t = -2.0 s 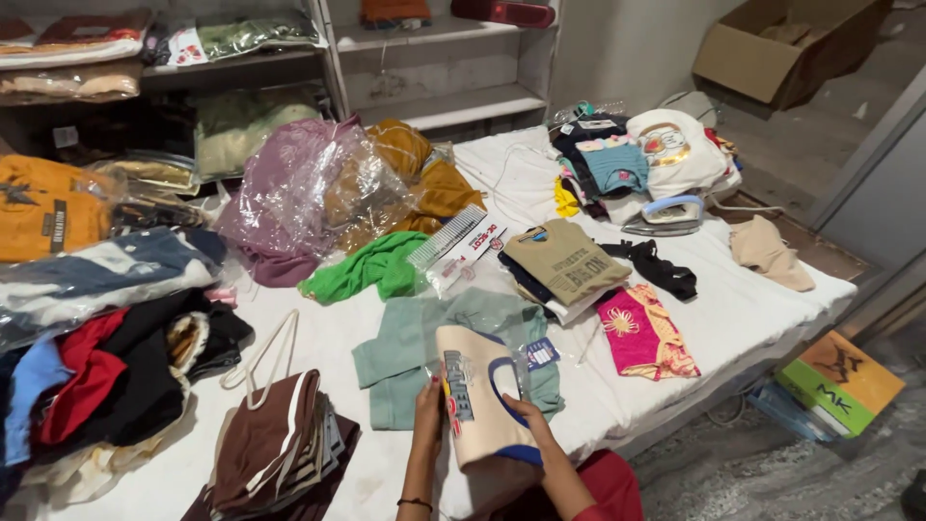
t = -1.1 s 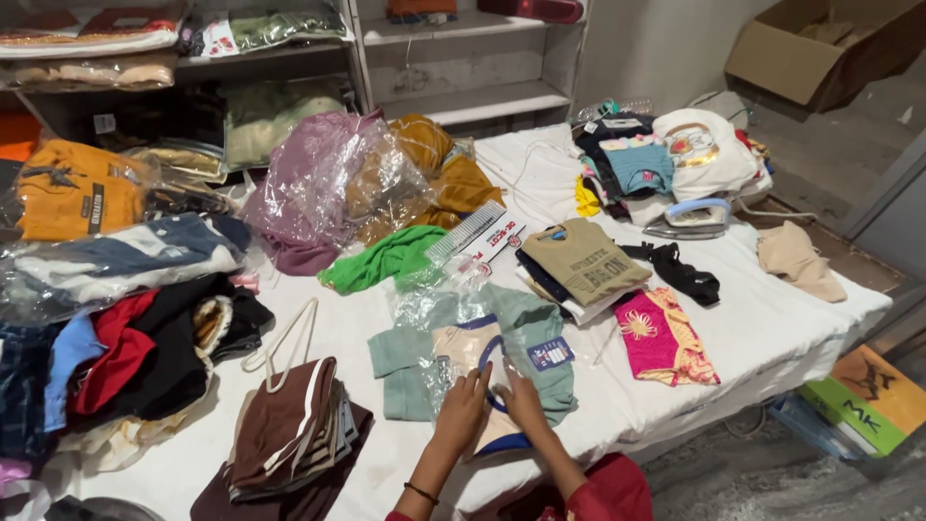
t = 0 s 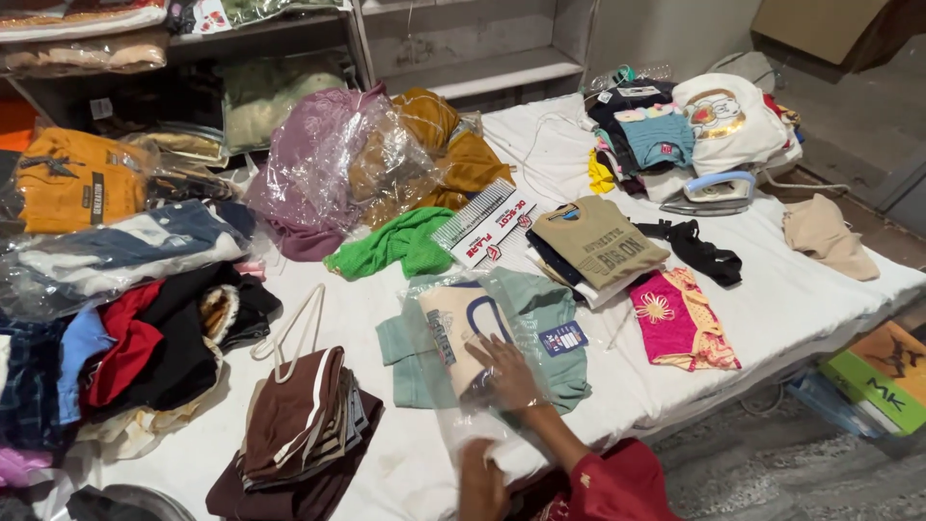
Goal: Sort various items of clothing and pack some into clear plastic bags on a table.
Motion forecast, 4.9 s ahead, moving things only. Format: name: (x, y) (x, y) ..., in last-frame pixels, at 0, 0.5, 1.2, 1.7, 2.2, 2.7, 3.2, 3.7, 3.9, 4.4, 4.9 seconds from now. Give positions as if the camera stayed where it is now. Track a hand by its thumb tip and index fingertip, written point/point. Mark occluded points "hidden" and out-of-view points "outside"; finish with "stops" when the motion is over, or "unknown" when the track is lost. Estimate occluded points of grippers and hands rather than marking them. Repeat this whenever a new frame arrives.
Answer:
cream printed T-shirt with blue trim: (469, 342) (478, 359) (483, 351) (488, 349) (488, 346) (477, 324) (485, 341) (485, 341) (478, 347) (494, 388) (504, 419)
clear plastic bag: (475, 365) (479, 378) (472, 364) (476, 364) (487, 365) (482, 355) (493, 367) (492, 378) (491, 378) (494, 389) (489, 412)
left hand: (490, 457)/(479, 432) (480, 415)/(453, 408) (465, 427)/(453, 382) (474, 429)/(463, 386) (454, 441)/(435, 397) (438, 445)/(441, 411) (463, 455)/(461, 426) (446, 441)/(424, 428) (467, 458)/(434, 412) (420, 434)/(417, 394) (399, 384)/(372, 350)
right hand: (479, 394)/(467, 347) (495, 416)/(480, 378) (451, 359)/(452, 330) (450, 350)/(455, 322) (466, 411)/(466, 371) (505, 404)/(500, 367) (527, 452)/(516, 431) (561, 396)/(579, 368) (557, 412)/(567, 380) (582, 387)/(584, 375) (569, 326)/(569, 312)

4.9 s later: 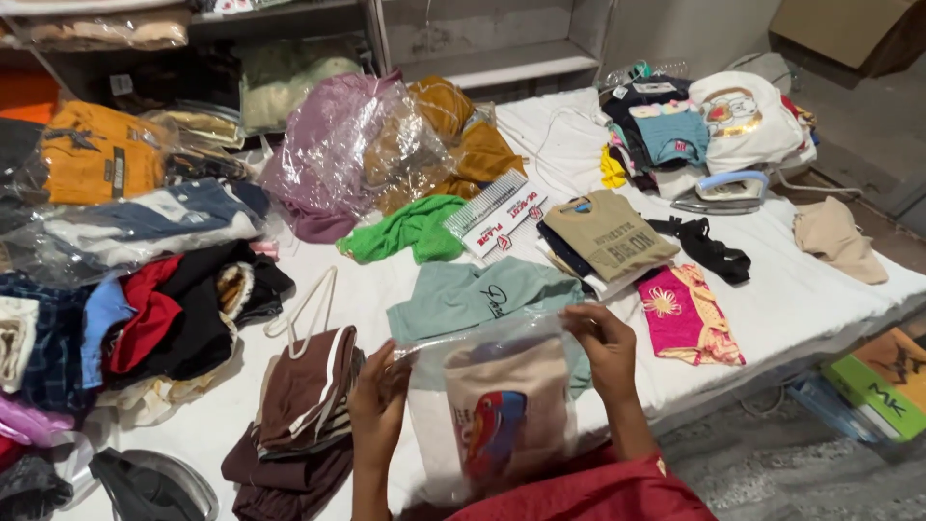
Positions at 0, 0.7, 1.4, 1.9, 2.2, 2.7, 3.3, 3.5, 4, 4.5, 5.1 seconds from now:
cream printed T-shirt with blue trim: (506, 412) (474, 366) (477, 369) (487, 375) (487, 373) (487, 373) (487, 373) (487, 371) (486, 386) (494, 396) (484, 401)
clear plastic bag: (492, 405) (484, 389) (488, 395) (499, 407) (499, 399) (497, 393) (499, 398) (498, 396) (500, 408) (506, 426) (499, 415)
left hand: (405, 374)/(380, 339) (446, 463)/(454, 450) (467, 478)/(447, 443) (528, 510)/(502, 465) (560, 503)/(552, 447) (557, 467)/(565, 432) (456, 418)/(424, 399) (446, 409)/(425, 393) (439, 400)/(432, 383) (430, 405)/(418, 384) (433, 396)/(441, 396)
right hand: (574, 325)/(574, 311) (556, 425)/(552, 416) (571, 421)/(573, 400) (570, 481)/(565, 463) (577, 466)/(570, 464) (536, 440)/(530, 412) (560, 453)/(543, 419) (528, 408)/(531, 379) (527, 388)/(522, 375) (524, 430)/(521, 409) (509, 385)/(513, 367)

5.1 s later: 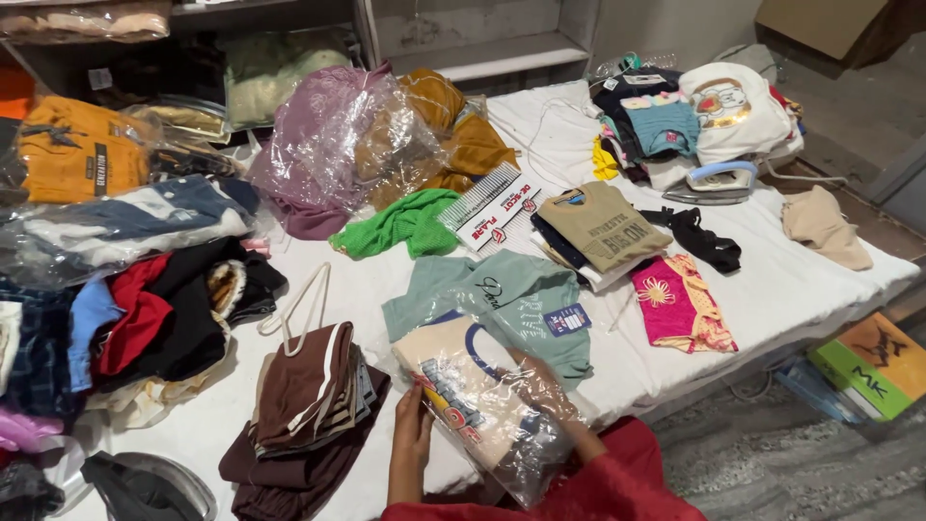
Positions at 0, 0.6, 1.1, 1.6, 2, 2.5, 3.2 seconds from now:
cream printed T-shirt with blue trim: (469, 388) (464, 387) (455, 385) (448, 385) (446, 378) (445, 377) (424, 364)
clear plastic bag: (485, 401) (474, 397) (468, 400) (465, 402) (463, 397) (459, 398) (427, 382)
left hand: (417, 385)/(425, 384) (425, 382)/(419, 382) (431, 413)/(418, 401) (431, 414)/(403, 394) (456, 417)/(440, 386) (504, 458)/(482, 412) (446, 417)/(458, 388)
right hand: (494, 370)/(498, 352) (480, 376)/(470, 354) (453, 415)/(436, 389) (461, 418)/(438, 392) (472, 408)/(453, 380) (482, 435)/(455, 403) (601, 394)/(591, 379)

